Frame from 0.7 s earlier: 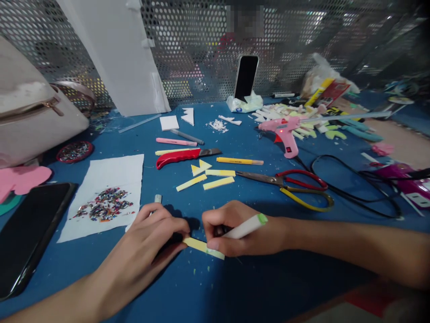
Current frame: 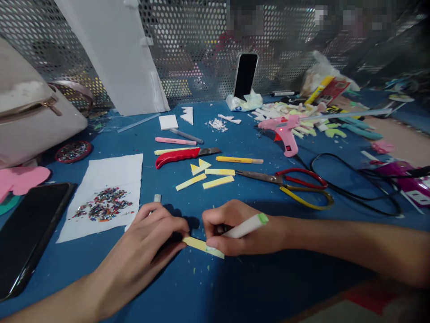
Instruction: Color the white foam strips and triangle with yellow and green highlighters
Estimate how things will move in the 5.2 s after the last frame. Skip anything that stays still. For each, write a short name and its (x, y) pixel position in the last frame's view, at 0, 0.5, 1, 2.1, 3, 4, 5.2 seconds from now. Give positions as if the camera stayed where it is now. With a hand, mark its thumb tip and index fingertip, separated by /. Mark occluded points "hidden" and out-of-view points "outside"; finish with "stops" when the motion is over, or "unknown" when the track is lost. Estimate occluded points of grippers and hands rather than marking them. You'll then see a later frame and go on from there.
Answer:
right hand: (207, 246)/(219, 244) (207, 236)/(221, 236) (208, 238)/(229, 238) (206, 245)/(224, 240) (206, 248)/(224, 241) (205, 237)/(229, 239) (206, 246)/(222, 243)

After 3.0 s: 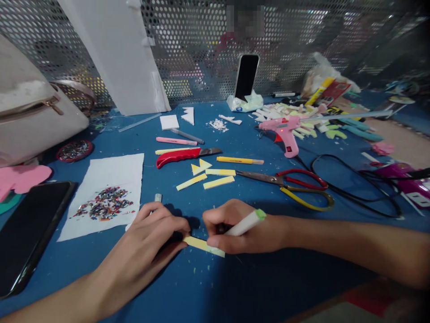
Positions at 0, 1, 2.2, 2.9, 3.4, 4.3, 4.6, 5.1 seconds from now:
right hand: (207, 248)/(224, 241) (206, 236)/(229, 239) (206, 245)/(222, 243) (206, 234)/(228, 238) (208, 234)/(232, 242) (206, 236)/(222, 241) (207, 241)/(214, 241) (208, 241)/(224, 238)

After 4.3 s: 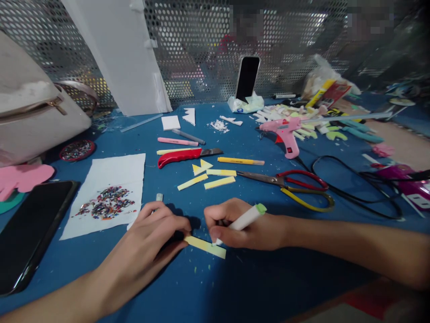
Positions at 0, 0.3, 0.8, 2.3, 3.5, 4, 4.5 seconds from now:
white highlighter with green ends: (241, 223) (242, 227) (243, 227) (284, 263) (270, 268) (271, 270) (269, 256)
yellow-green foam strip: (205, 247) (205, 247) (206, 244) (204, 228) (172, 172) stops
large white foam triangle: hidden hidden hidden hidden (143, 225) (155, 226) (189, 207)
left hand: (182, 234)/(190, 233) (182, 235)/(190, 234) (183, 236)/(190, 234) (180, 217)/(185, 216) (154, 235)/(153, 193) (164, 240)/(162, 197) (180, 189)/(202, 191)
right hand: (207, 236)/(222, 240) (208, 240)/(215, 241) (209, 240)/(225, 238) (241, 259)/(244, 263) (235, 264)/(238, 266) (235, 267)/(240, 268) (236, 255)/(240, 259)

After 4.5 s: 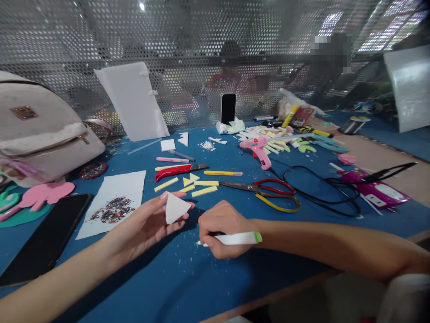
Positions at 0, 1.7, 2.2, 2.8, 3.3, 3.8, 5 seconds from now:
white highlighter with green ends: (230, 240) (228, 222) (209, 215) (200, 232) (204, 226) (202, 243) (199, 236)
large white foam triangle: (176, 208) (178, 234) stops
right hand: (206, 240)/(209, 243) (200, 224)/(205, 228) (188, 221)/(189, 212) (184, 243)/(174, 231) (188, 249)/(177, 238) (188, 262)/(180, 249) (185, 257)/(180, 248)

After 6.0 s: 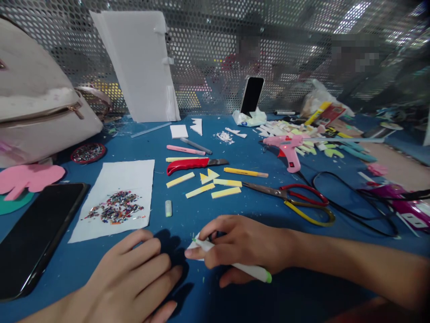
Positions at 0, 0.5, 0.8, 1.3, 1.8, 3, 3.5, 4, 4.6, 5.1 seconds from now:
white highlighter with green ends: (232, 259) (246, 233) (244, 235) (255, 266) (247, 259) (229, 231) (232, 235) (228, 232) (239, 238) (239, 239)
large white foam triangle: (197, 249) (201, 247) (203, 261) (202, 262) (202, 258) stops
left hand: (170, 293)/(183, 275) (172, 275)/(195, 256) (172, 273)/(194, 258) (173, 272)/(194, 259) (175, 275)/(197, 260) (181, 278)/(197, 269) (180, 269)/(198, 265) (175, 272)/(198, 268) (175, 272)/(199, 266) (178, 275)/(199, 267)
right hand: (215, 281)/(202, 270) (231, 248)/(220, 254) (225, 246)/(214, 243) (232, 291)/(224, 279) (226, 289)/(222, 270) (217, 232)/(210, 235) (221, 233)/(214, 241) (220, 229)/(215, 239) (221, 228)/(220, 246) (223, 231)/(219, 247)

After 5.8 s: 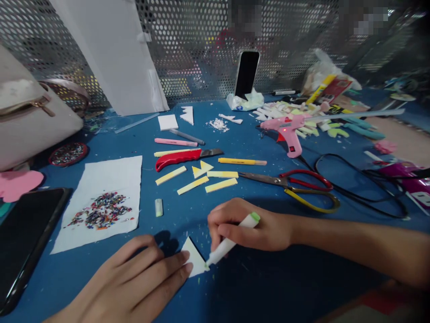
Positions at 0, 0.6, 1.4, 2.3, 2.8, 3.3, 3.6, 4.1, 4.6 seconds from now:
white highlighter with green ends: (234, 240) (228, 232) (230, 232) (230, 231) (226, 228) (232, 240) (232, 237) (225, 233) (228, 235)
left hand: (173, 310)/(192, 270) outside/(192, 271) (168, 296)/(192, 272) (169, 309)/(190, 271) (170, 310)/(190, 270) (168, 296)/(190, 271) (169, 301)/(191, 272) (171, 312)/(191, 270) (171, 308)/(190, 269)

